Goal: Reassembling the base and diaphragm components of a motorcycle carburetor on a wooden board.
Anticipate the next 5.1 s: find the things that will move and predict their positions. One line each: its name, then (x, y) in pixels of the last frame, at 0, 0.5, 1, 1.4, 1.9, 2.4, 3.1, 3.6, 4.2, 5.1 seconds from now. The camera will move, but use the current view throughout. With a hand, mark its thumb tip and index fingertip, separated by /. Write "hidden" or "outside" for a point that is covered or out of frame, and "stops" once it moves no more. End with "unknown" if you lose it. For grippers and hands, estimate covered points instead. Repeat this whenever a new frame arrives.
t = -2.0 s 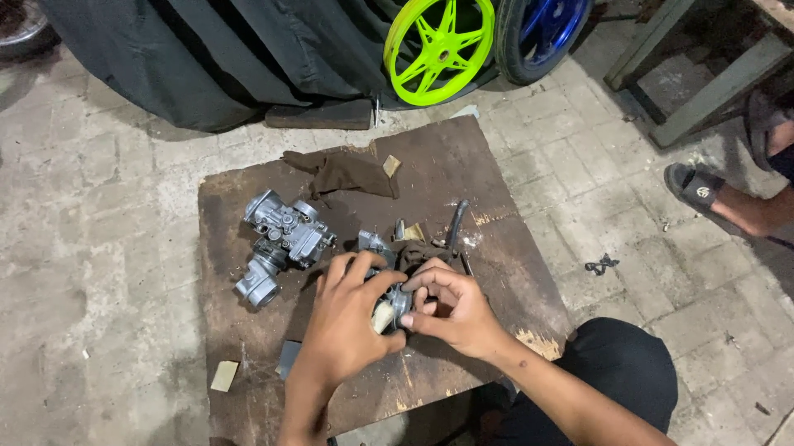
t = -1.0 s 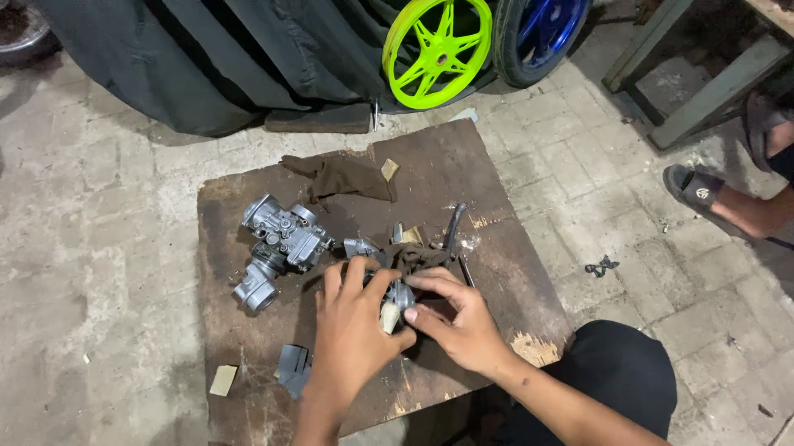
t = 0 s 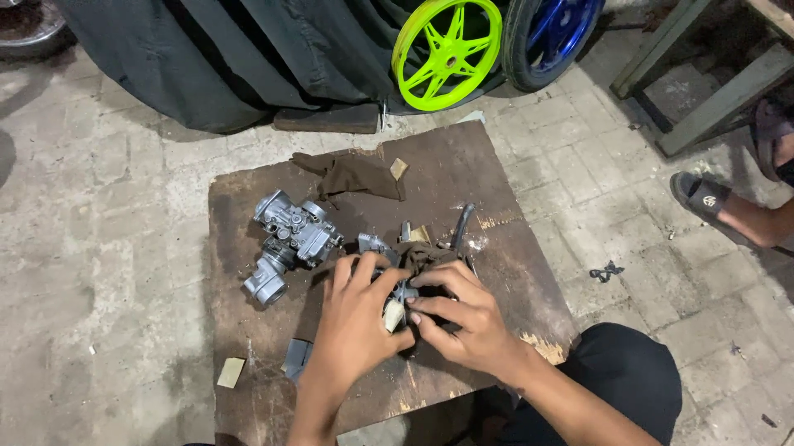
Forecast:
carburetor with round cap and cream plastic part: (395, 299) (399, 300) (401, 301) (402, 301) (401, 304) (401, 301) (391, 295) (391, 296) (386, 313) (385, 295)
small folded gray sandpaper piece: (411, 308) (415, 309) (418, 322) (418, 313) (416, 305) (416, 317) (414, 315) (425, 290) (440, 299) (424, 283)
left hand: (404, 337)/(403, 279) (409, 343)/(401, 283) (408, 342)/(406, 283) (407, 342)/(406, 285) (406, 344)/(408, 288) (406, 343)/(409, 283) (398, 337)/(394, 274) (405, 314)/(381, 266) (385, 308)/(387, 268) (388, 237)/(363, 217)
right hand: (417, 316)/(411, 304) (418, 314)/(419, 309) (421, 329)/(430, 306) (421, 319)/(430, 309) (418, 310)/(428, 307) (413, 320)/(426, 310) (418, 327)/(421, 307) (431, 296)/(433, 294) (446, 304)/(446, 303) (428, 289)/(423, 294)

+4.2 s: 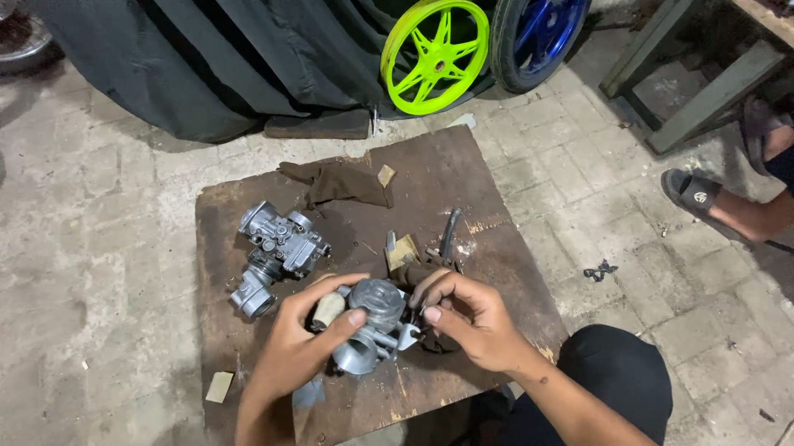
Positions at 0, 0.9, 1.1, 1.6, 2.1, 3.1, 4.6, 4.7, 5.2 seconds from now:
carburetor with round cap and cream plastic part: (368, 325) (369, 305) (367, 311) (360, 331) (369, 337) (385, 341) stops
small folded gray sandpaper piece: (423, 308) (409, 291) (406, 291) (400, 324) (406, 329) (414, 311) (414, 300) (411, 304) (409, 294)
left hand: (366, 319)/(370, 278) (369, 247)/(346, 226) (383, 289)/(347, 231) (373, 280)/(368, 260) (369, 239)/(346, 296) (392, 270)/(375, 277) (391, 267)/(381, 279) (385, 264)/(376, 274) (388, 267)/(374, 275)
right hand: (429, 313)/(429, 312) (414, 297)/(409, 302) (410, 300)/(409, 304) (402, 331)/(406, 335) (409, 331)/(415, 341) (415, 322)/(411, 292) (415, 302)/(412, 289) (412, 311)/(412, 293) (415, 299)/(410, 292)

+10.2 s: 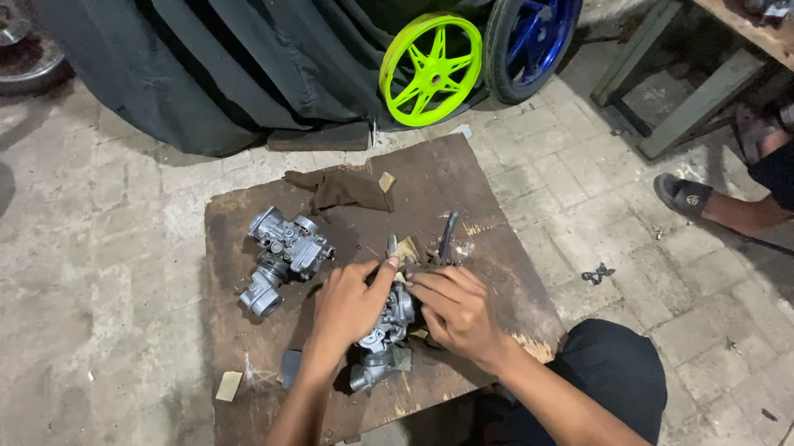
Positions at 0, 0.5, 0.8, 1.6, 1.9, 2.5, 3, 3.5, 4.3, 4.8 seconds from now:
left hand: (392, 264)/(371, 268) (392, 263)/(375, 270) (386, 262)/(381, 273) (391, 263)/(373, 269) (386, 261)/(377, 273) (384, 260)/(378, 271) (386, 262)/(380, 284) (381, 262)/(377, 280) (369, 259)/(377, 270) (364, 260)/(357, 286)
right hand: (424, 300)/(409, 286) (422, 306)/(409, 289) (419, 302)/(411, 296) (421, 303)/(409, 284) (411, 292)/(408, 293) (413, 286)/(405, 290) (422, 288)/(409, 288) (425, 308)/(404, 286) (410, 331)/(397, 286) (406, 324)/(397, 281)

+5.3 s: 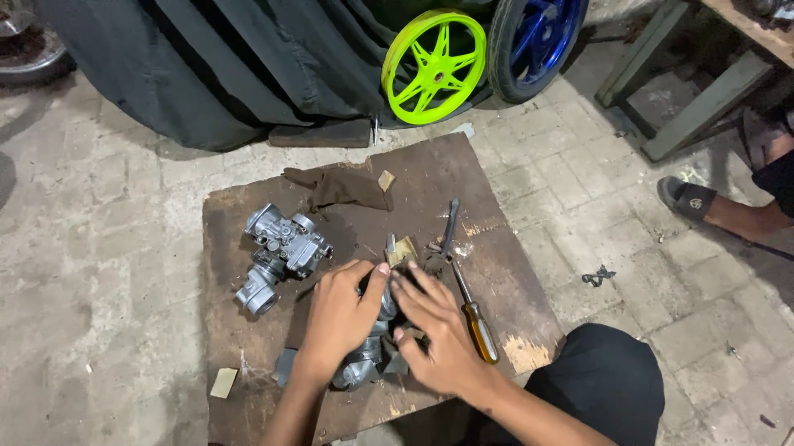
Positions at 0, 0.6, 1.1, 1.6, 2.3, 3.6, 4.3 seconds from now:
short black rubber hose: (450, 225) (450, 225) (450, 225) (449, 229) (469, 190) (441, 195) (392, 219)
crumpled brown rag: (432, 263) (432, 263) (432, 263) (432, 263) (427, 285) (429, 292) (428, 292)
right hand: (399, 330)/(392, 282) (400, 320)/(393, 279) (405, 319)/(398, 303) (461, 267)/(448, 261) (448, 225)/(452, 226) (439, 201)/(436, 195) (457, 262)/(437, 261)

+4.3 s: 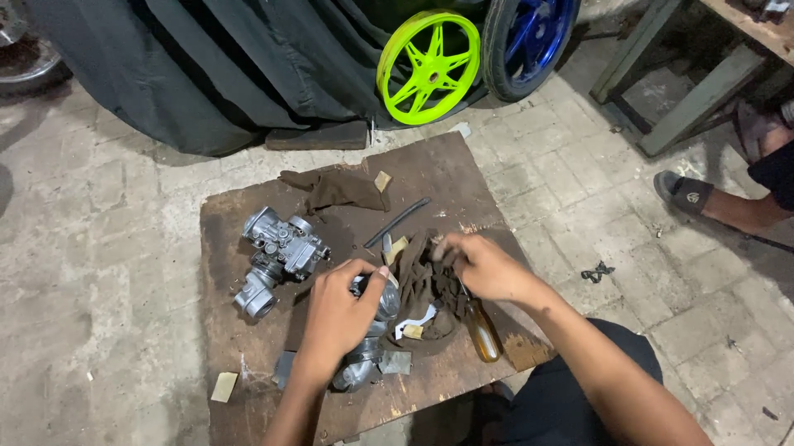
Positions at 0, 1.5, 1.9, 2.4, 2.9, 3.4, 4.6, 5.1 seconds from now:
crumpled brown rag: (429, 291) (422, 265) stops
small folded gray sandpaper piece: hidden (418, 277) (411, 277) (388, 305) (389, 302) (390, 293) (390, 313) (400, 296)
left hand: (378, 270)/(381, 282) (373, 286)/(373, 283) (374, 286)/(373, 283) (374, 286)/(374, 283) (363, 288)/(372, 284) stops
right hand: (458, 261)/(438, 260) (428, 278)/(410, 268) (419, 282)/(413, 274) (396, 317)/(387, 308) (395, 310)/(388, 310) (393, 302)/(389, 299) (397, 327)/(393, 321) (408, 300)/(413, 293)

